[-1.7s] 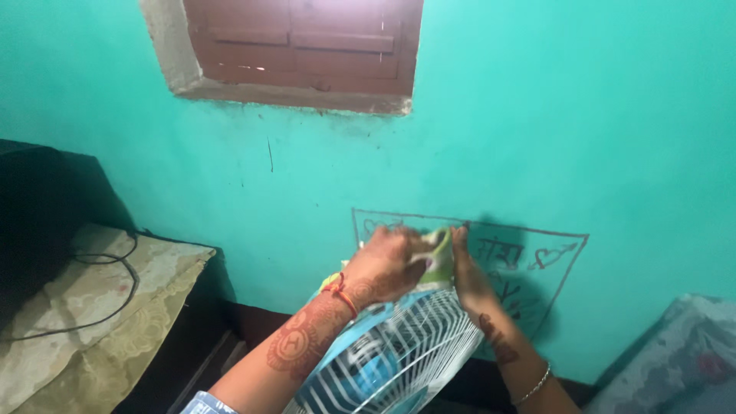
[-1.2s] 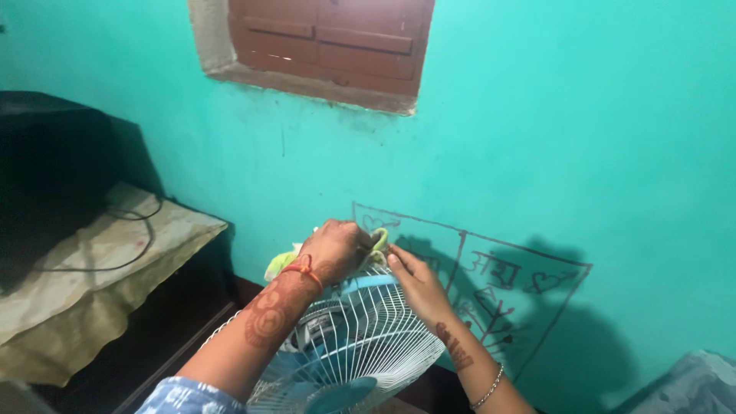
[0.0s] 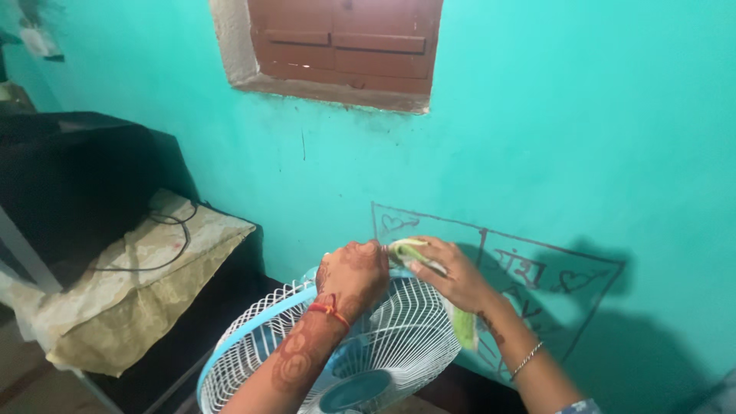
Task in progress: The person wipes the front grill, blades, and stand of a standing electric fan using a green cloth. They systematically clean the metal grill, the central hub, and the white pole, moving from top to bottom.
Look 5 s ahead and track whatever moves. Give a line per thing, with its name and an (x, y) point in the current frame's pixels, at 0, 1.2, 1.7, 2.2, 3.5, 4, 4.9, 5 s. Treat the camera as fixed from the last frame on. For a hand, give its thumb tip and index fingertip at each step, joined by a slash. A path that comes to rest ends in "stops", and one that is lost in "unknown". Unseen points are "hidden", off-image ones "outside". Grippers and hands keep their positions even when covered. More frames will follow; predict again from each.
green and white cloth: (431, 262) (424, 248) (454, 276) (446, 285) (458, 290) (452, 281) (456, 293) (455, 294)
white and blue standing fan: (339, 345) (361, 347) (362, 349) (360, 342) (363, 333) stops
left hand: (379, 254)/(373, 267) (392, 254)/(382, 268) (394, 255)/(382, 266) (385, 260)/(379, 268) (418, 257)/(394, 265) stops
right hand: (414, 268)/(403, 247) (418, 227)/(413, 224) (429, 268)/(419, 260) (406, 261)/(398, 260) (417, 262)/(405, 265) (439, 255)/(430, 250) (413, 268)/(406, 271) (407, 268)/(401, 272)

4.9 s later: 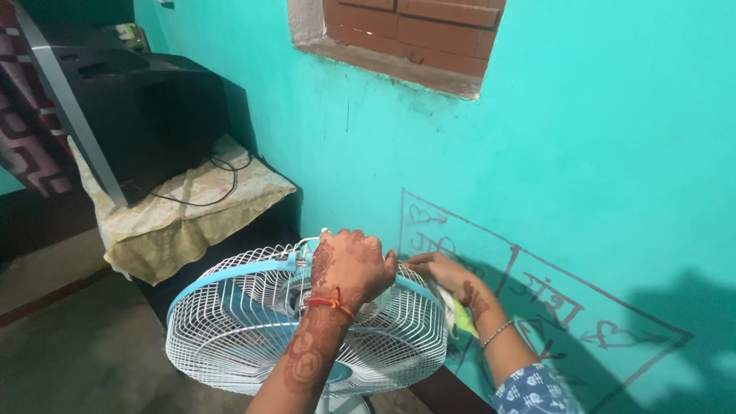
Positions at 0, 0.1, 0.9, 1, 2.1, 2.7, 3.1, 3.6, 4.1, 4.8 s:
green and white cloth: (453, 308) (452, 309) (452, 320) (451, 319) (453, 339) (467, 318) (442, 290) (436, 289) (462, 308) (472, 310)
right hand: (410, 268)/(405, 269) (405, 266)/(401, 268) (441, 287)/(430, 277) (437, 283)/(425, 275) (451, 307)/(440, 296) (425, 275)/(421, 273) (383, 276)/(379, 281) (383, 275)/(380, 281) (416, 272)/(408, 279) (443, 277)/(435, 274)

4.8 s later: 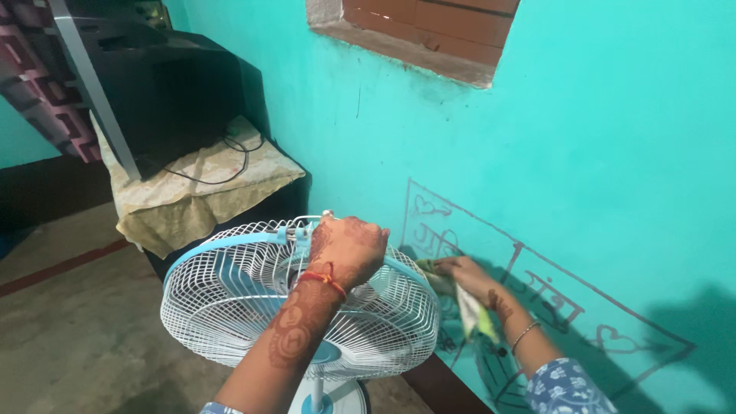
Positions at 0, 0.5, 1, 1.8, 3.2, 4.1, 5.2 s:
green and white cloth: (467, 304) (440, 303) (448, 315) (455, 310) (432, 334) (426, 337) (418, 350)
white and blue standing fan: (300, 301) (299, 297) (301, 295) (297, 293) (293, 296) (283, 297) (274, 296)
left hand: (385, 233)/(372, 247) (425, 293)/(401, 265) (428, 289)/(400, 269) (430, 290)/(406, 269) (432, 291)/(406, 274) (429, 291)/(404, 268) (426, 287)/(405, 262)
right hand: (440, 269)/(433, 265) (398, 273)/(385, 270) (408, 275)/(400, 285) (452, 276)/(444, 269) (447, 297)/(437, 290) (442, 293)/(440, 284) (440, 330)/(450, 316)

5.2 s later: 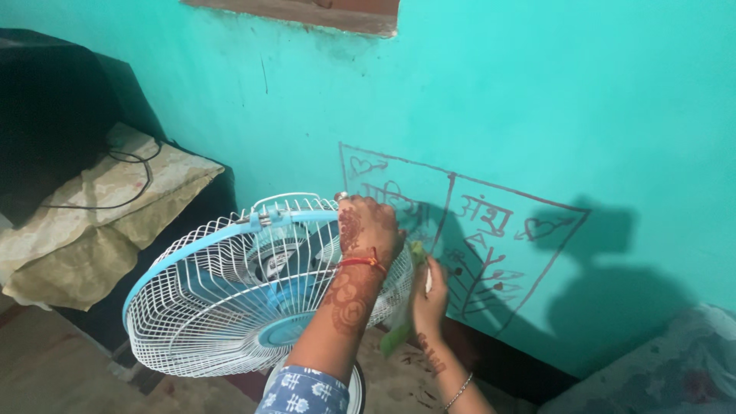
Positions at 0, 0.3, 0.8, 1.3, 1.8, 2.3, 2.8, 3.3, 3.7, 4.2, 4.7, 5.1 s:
green and white cloth: (408, 293) (416, 292) (406, 271) (407, 254) (403, 265) (394, 284) (400, 242) (379, 256) (378, 260) (360, 290) (388, 245) (356, 231)
white and blue standing fan: (267, 290) (268, 291) (279, 290) (290, 290) (282, 290) (274, 293) (264, 303) (250, 307) (246, 305) (247, 304) (242, 305) (240, 306)
left hand: (406, 232)/(379, 218) (414, 221)/(380, 214) (410, 215)/(388, 218) (321, 228)/(305, 192) (322, 233)/(306, 196) (324, 233)/(305, 198) (319, 235)/(305, 205) (311, 234)/(300, 205) (309, 232)/(299, 205) stops
right hand: (422, 269)/(425, 255) (431, 266)/(432, 251) (408, 252)/(412, 223) (390, 272)/(413, 227) (392, 280)/(415, 243) (382, 301)/(413, 263) (409, 264)/(407, 207) (376, 287)/(379, 229) (358, 297)/(385, 244) (344, 327)/(361, 276) (385, 284)/(399, 224) (369, 273)/(343, 211)

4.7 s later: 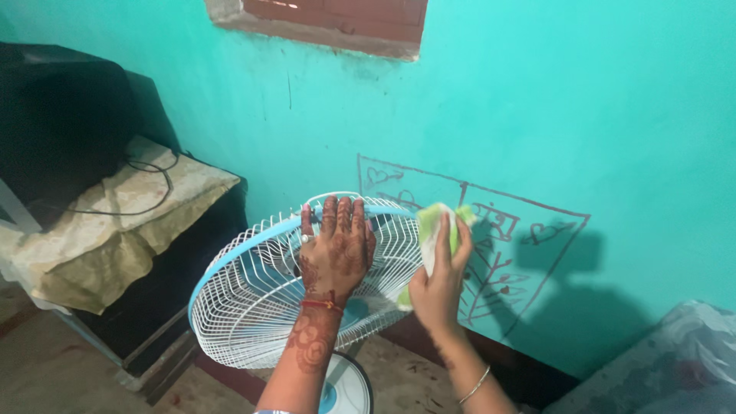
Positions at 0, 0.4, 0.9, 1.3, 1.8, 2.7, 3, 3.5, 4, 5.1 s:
green and white cloth: (434, 235) (404, 223) (409, 244) (400, 265) (390, 285) (380, 299) (379, 300) (401, 241) (362, 226) (360, 256)
white and blue standing fan: (311, 285) (309, 286) (314, 282) (314, 282) (315, 284) (313, 285) (311, 287) (306, 295) (306, 295) (293, 295)
left hand: (364, 223)/(355, 200) (364, 225)/(355, 201) (363, 224)/(354, 200) (363, 223)/(354, 200) (363, 224)/(354, 200) (364, 223)/(356, 200) (367, 225)/(356, 198) (349, 230)/(342, 187) (304, 218)/(293, 209) (300, 220)/(295, 207)
right hand: (429, 270)/(447, 216) (414, 261)/(396, 205) (387, 283)/(403, 232) (375, 298)/(388, 259) (379, 310)/(375, 283) (381, 326)/(379, 296) (375, 331)/(369, 315) (405, 290)/(405, 232) (359, 264)/(335, 207) (349, 293)/(347, 248)

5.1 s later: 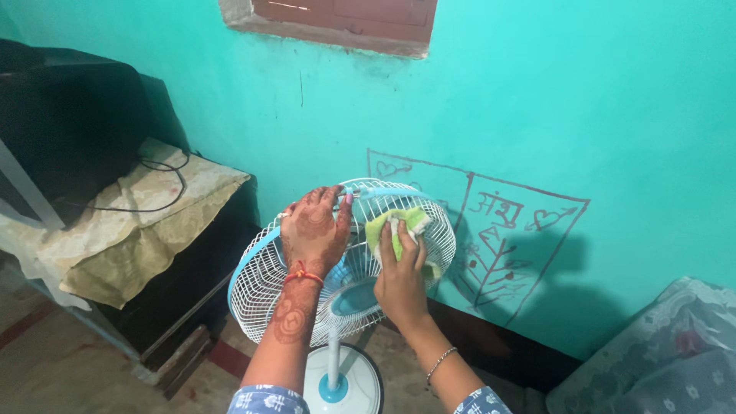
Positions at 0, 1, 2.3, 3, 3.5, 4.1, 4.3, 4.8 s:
green and white cloth: (398, 232) (406, 225) (386, 225) (387, 243) (387, 253) (360, 205) (358, 207) (370, 235)
left hand: (348, 198)/(340, 188) (353, 204)/(340, 190) (338, 214)/(343, 188) (338, 208)/(341, 183) (337, 210)/(338, 185) (319, 204)/(303, 168) (324, 212)/(327, 190) (315, 215)/(315, 189)
right hand: (388, 267)/(388, 224) (394, 263)/(405, 216) (372, 259)/(367, 223) (364, 274)/(369, 240) (372, 292)/(379, 246) (356, 249)/(333, 208) (356, 253)/(334, 215) (368, 275)/(353, 231)

